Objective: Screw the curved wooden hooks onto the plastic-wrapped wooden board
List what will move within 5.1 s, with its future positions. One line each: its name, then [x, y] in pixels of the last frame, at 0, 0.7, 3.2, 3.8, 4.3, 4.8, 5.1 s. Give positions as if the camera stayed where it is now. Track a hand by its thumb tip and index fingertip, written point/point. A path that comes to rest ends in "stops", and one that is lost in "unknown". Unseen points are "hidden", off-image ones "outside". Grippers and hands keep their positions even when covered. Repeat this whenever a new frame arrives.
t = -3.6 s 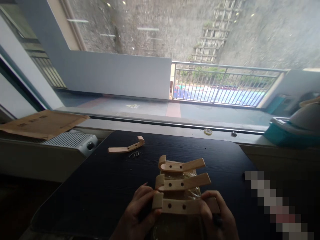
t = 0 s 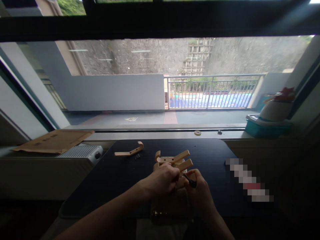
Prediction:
black-handled screwdriver: [191, 181] [195, 181] [177, 172] [177, 168] [177, 166] stops
small metal screw: [181, 173] [178, 182] hidden hidden hidden hidden hidden
right hand: [185, 179]/[187, 177] [199, 182]/[195, 188] [180, 172]/[179, 175] [181, 171]/[179, 176] [175, 172]/[181, 173] [176, 169]/[181, 168] [180, 169]/[180, 172]

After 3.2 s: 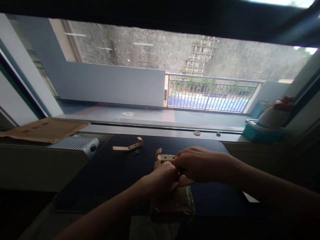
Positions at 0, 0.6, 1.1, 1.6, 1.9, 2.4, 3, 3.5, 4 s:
black-handled screwdriver: [182, 171] [182, 167] [180, 164] [181, 162] [182, 164] [181, 164] [183, 165] [180, 164] [178, 164]
left hand: [179, 182]/[177, 184] [179, 180]/[179, 180] [180, 181]/[182, 178] [180, 179]/[177, 183] [179, 180]/[177, 185] [179, 179]/[178, 184] [179, 180]/[178, 180] [178, 181]/[174, 184] [179, 180]/[175, 185]
right hand: [184, 171]/[184, 174] [185, 170]/[183, 175] [180, 170]/[185, 172] [181, 167]/[184, 167] [185, 168]/[184, 170] [182, 167]/[186, 168] [184, 168]/[185, 169] [182, 168]/[182, 169] [180, 166]/[181, 169]

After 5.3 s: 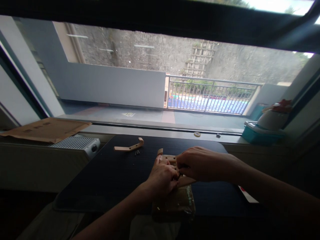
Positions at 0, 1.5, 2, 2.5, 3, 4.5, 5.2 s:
right hand: [183, 169]/[186, 175] [183, 166]/[185, 170] [179, 165]/[184, 167] [183, 161]/[188, 164] [178, 163]/[182, 164] [188, 167]/[185, 168] [180, 162]/[185, 164]

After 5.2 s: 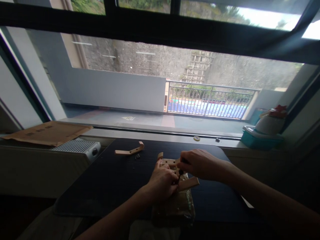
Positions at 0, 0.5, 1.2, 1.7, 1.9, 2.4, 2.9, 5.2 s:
right hand: [180, 165]/[185, 167] [182, 170]/[183, 169] [181, 170]/[181, 170] [178, 168]/[182, 170] [181, 169]/[182, 169] [182, 170]/[182, 170] [184, 168]/[182, 168] [181, 160]/[177, 162]

